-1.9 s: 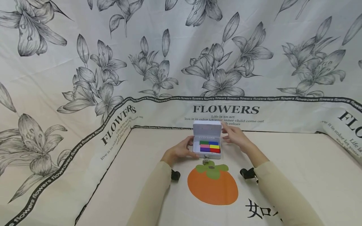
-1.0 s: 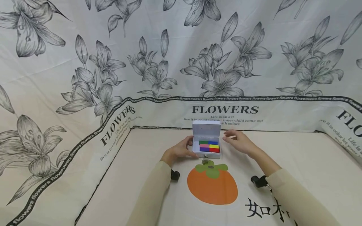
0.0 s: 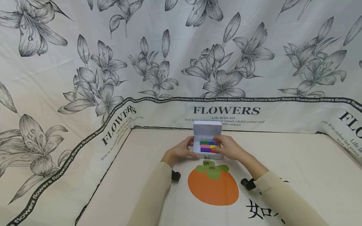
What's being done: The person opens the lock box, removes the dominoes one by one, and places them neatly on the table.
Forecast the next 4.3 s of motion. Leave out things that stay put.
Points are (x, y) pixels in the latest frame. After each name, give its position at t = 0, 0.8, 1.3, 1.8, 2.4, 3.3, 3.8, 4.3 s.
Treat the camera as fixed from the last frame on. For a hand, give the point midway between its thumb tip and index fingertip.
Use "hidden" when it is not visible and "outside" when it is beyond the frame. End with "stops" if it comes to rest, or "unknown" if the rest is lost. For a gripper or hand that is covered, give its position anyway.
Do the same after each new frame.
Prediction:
purple domino: (205, 150) (205, 150) (203, 151) (199, 150) stops
right hand: (218, 145) (213, 149) (212, 150) (209, 150) (207, 147) (204, 148) stops

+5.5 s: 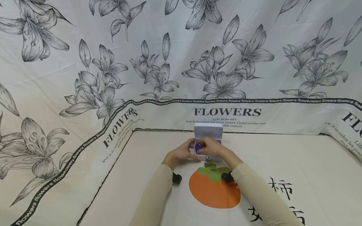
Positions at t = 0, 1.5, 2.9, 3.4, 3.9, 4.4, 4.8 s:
purple domino: (197, 148) (212, 143) (228, 148) (227, 150) stops
right hand: (202, 149) (216, 144) (232, 150) stops

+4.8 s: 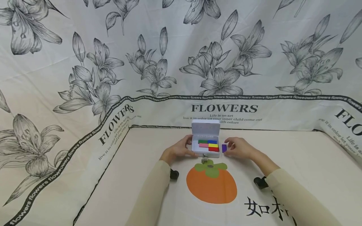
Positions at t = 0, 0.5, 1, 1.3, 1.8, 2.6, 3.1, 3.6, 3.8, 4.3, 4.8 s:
right hand: (229, 148) (230, 148) (225, 145) (218, 144) (211, 144) (210, 147) (208, 147) (207, 147) (206, 146) (204, 147) (202, 148)

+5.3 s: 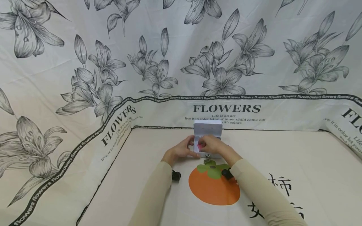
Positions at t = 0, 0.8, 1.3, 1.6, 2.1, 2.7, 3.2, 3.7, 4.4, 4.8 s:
pink domino: (200, 148) (199, 146) (198, 146) (198, 144) (201, 141) (211, 139) (219, 140) (228, 142) (235, 148) (234, 148)
right hand: (204, 148) (203, 147) (202, 146) (203, 144) (206, 141) (215, 140) (223, 141) (232, 143) (238, 149) (238, 149)

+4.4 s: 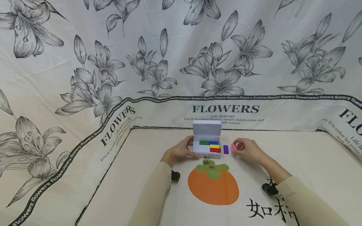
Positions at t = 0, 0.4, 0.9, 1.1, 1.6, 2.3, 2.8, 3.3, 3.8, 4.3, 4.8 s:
right hand: (237, 149) (236, 149) (236, 150) (236, 149) (235, 150) (239, 148) (233, 145) (223, 146) (217, 146) (218, 150) (216, 149)

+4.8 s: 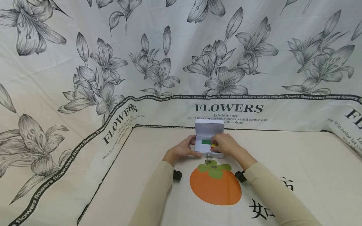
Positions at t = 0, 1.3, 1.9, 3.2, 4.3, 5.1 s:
red domino: (214, 150) (212, 149) (213, 149) (210, 149) (209, 149) (205, 147)
right hand: (219, 149) (220, 149) (220, 149) (218, 149) (215, 148) (211, 148)

